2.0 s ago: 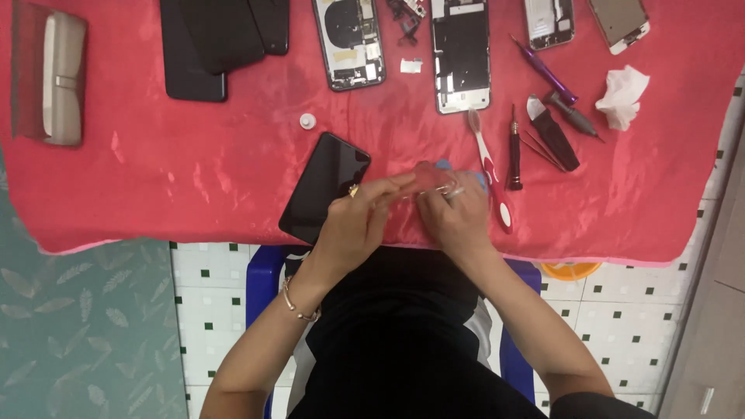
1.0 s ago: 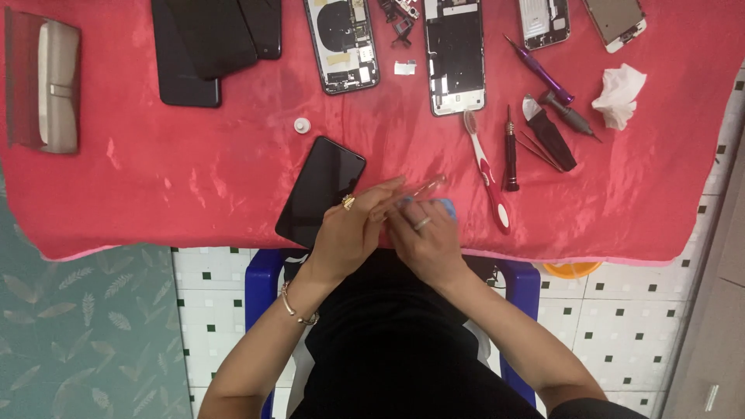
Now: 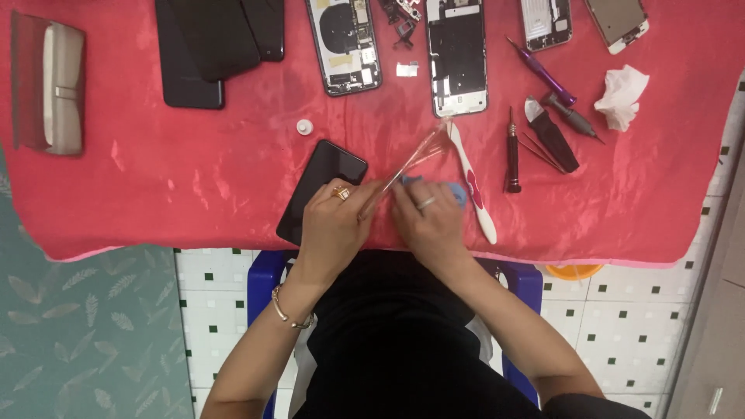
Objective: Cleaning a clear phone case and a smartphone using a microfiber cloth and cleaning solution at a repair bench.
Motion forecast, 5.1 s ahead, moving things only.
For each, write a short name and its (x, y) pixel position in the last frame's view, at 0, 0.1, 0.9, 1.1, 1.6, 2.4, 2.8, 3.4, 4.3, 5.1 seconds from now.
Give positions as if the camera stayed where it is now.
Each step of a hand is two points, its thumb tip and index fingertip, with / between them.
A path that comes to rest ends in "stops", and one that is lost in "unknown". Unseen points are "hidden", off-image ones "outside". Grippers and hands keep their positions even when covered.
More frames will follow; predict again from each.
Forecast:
clear phone case: (406, 169) (406, 170) (400, 158) (416, 178) (426, 178) (209, 174) (241, 177) (278, 192) (369, 219) (355, 215)
blue microfiber cloth: (442, 191) (440, 182) (427, 208) (453, 236) (435, 207) (446, 180) stops
gold smartphone with black screen: (321, 189) (321, 189) (321, 189) (321, 189) (321, 189) (321, 189) (321, 189) (383, 200) (385, 227) (364, 216)
left hand: (374, 195)/(383, 183) (366, 200)/(386, 183) (379, 195)/(390, 172) (377, 213)/(387, 152) (400, 227)/(418, 181) (170, 232)/(199, 166) (214, 209)/(233, 165) (251, 230)/(268, 168) (367, 202)/(366, 160) (324, 173)/(334, 155)
right hand: (395, 197)/(394, 187) (403, 191)/(401, 181) (426, 213)/(419, 204) (469, 222)/(460, 213) (433, 186)/(440, 170) (358, 215)/(355, 206) (339, 211)/(339, 202) (383, 217)/(381, 191) (397, 244)/(388, 217) (401, 266)/(388, 239)

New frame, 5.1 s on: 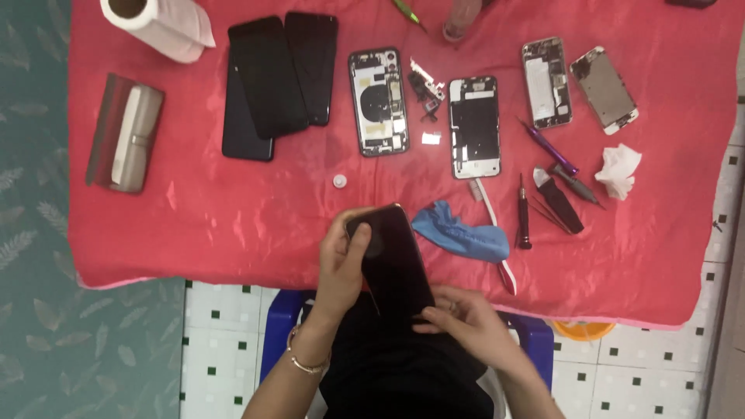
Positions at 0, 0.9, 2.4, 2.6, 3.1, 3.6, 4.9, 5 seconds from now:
clear phone case: (387, 263) (363, 260) (395, 207) (398, 215) (394, 228) (400, 227) (384, 216) (384, 216)
gold smartphone with black screen: (391, 264) (364, 260) (395, 207) (398, 215) (395, 228) (400, 227) (384, 216) (384, 216)
small clear cleaning solution bottle: (462, 19) (462, 19) (514, 190) (525, 195) (525, 205) (518, 210) (510, 222) (510, 222)
left hand: (365, 225)/(373, 210) (369, 260)/(382, 243) (408, 229)/(380, 184) (407, 254)/(383, 194) (398, 236)/(401, 198) (411, 249)/(405, 193) (347, 207)/(405, 194) (347, 208)/(404, 195)
right hand: (425, 313)/(413, 287) (376, 319)/(367, 317) (491, 203)/(505, 170) (504, 210)/(516, 175) (510, 215)/(520, 180) (497, 222)/(510, 188) (502, 232)/(514, 199) (502, 232)/(514, 199)

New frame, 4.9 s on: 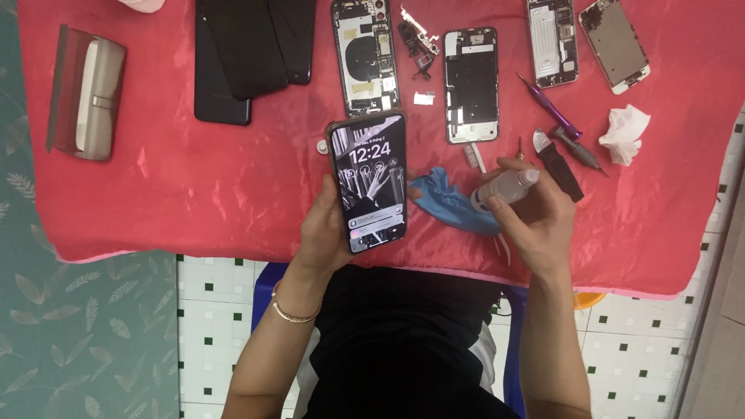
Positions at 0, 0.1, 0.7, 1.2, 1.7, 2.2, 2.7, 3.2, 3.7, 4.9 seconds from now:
clear phone case: (369, 183) (369, 183) (382, 173) (381, 173) (369, 176) stops
blue microfiber cloth: (451, 203) (451, 203) (451, 203) (451, 203) (451, 203) (451, 203) (451, 203) (451, 203) (451, 203) (442, 220)
gold smartphone with black screen: (369, 183) (369, 183) (382, 173) (381, 173) (369, 176) stops
small clear cleaning solution bottle: (504, 189) (505, 188) (506, 188) (484, 187) (422, 187) (393, 176) (427, 156) outside outside outside
left hand: (325, 171)/(390, 157) (325, 172)/(389, 158) (377, 207)/(382, 129) (400, 194)/(380, 147) (358, 227)/(331, 191) (354, 225)/(309, 182) (354, 219)/(311, 180) (364, 224)/(315, 180) (380, 217)/(385, 199) (443, 204)/(445, 194)
right hand: (494, 198)/(509, 162) (494, 198)/(509, 162) (495, 197)/(512, 156) (469, 195)/(494, 159) (404, 203)/(409, 172) (385, 193)/(388, 164) (418, 171)/(429, 133) outside outside (479, 240)/(479, 237)

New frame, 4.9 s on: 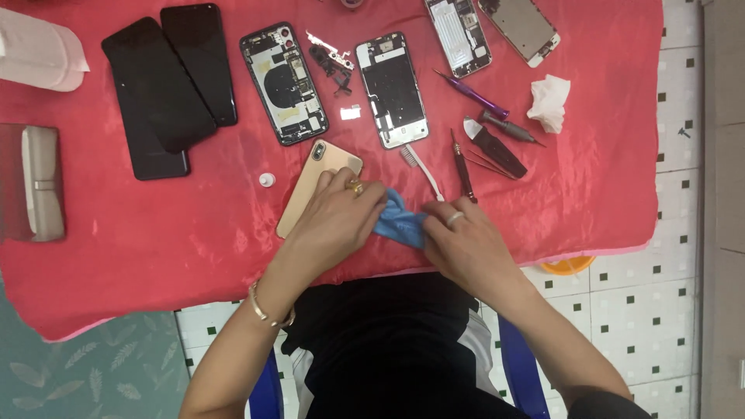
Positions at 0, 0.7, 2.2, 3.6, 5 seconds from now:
blue microfiber cloth: (399, 221) (396, 225) (384, 263) (393, 204) (310, 207)
left hand: (381, 210)/(382, 200) (370, 272)/(374, 270) (370, 258)/(374, 253) (303, 250)/(279, 241) (300, 250)/(249, 222)
right hand: (429, 236)/(428, 232) (434, 238)/(424, 220) (401, 254)/(405, 242) (377, 221)/(380, 238) (309, 227)/(291, 217)

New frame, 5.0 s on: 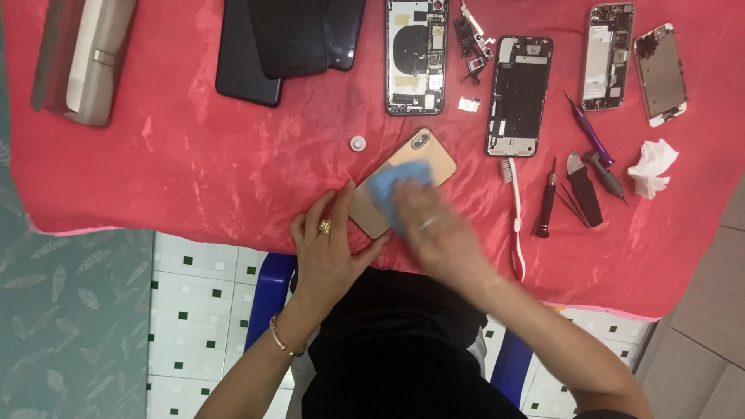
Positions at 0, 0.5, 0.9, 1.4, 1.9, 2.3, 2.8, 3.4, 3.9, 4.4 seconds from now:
blue microfiber cloth: (397, 189) (418, 173) (427, 176) (386, 218) (456, 165) (450, 156) (387, 198) (386, 183) (357, 201) (381, 188)
left hand: (386, 233)/(352, 188) (384, 235)/(350, 189) (385, 233)/(349, 189) (385, 243)/(356, 191) (394, 247)/(361, 195) (395, 245)/(365, 196) (381, 244)/(356, 191) (379, 241)/(336, 202) (368, 233)/(336, 207) (382, 239)/(345, 212)
right hand: (408, 214)/(391, 197) (423, 205)/(406, 178) (432, 202)/(420, 177) (400, 249)/(379, 227) (456, 200)/(442, 166) (452, 191)/(439, 156) (396, 229)/(375, 199) (376, 226)/(376, 182) (359, 247)/(335, 212) (390, 231)/(370, 191)

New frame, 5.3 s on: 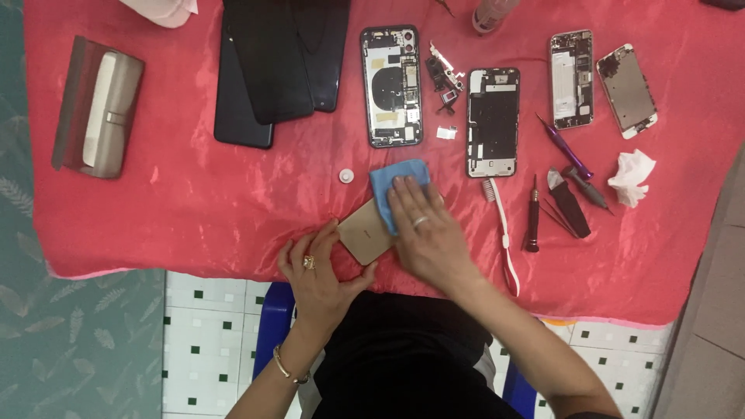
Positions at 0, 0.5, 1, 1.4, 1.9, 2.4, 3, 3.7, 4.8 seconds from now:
blue microfiber cloth: (398, 187) (410, 173) (428, 181) (403, 217) (422, 211) (455, 246) (440, 264) (430, 271) (437, 280)
left hand: (375, 258)/(338, 237) (375, 258)/(339, 236) (377, 258)/(340, 238) (376, 260)/(342, 238) (377, 261)/(342, 238) (399, 270)/(377, 233) (427, 250)/(415, 259) (408, 261)/(396, 267) (432, 274)/(422, 294)
right hand: (401, 231)/(386, 191) (410, 214)/(400, 173) (432, 222)/(423, 182) (410, 257)/(397, 220) (419, 252)/(409, 217) (484, 256)/(473, 241) (461, 265)/(453, 274) (492, 280)/(473, 266) (415, 275)/(420, 286)

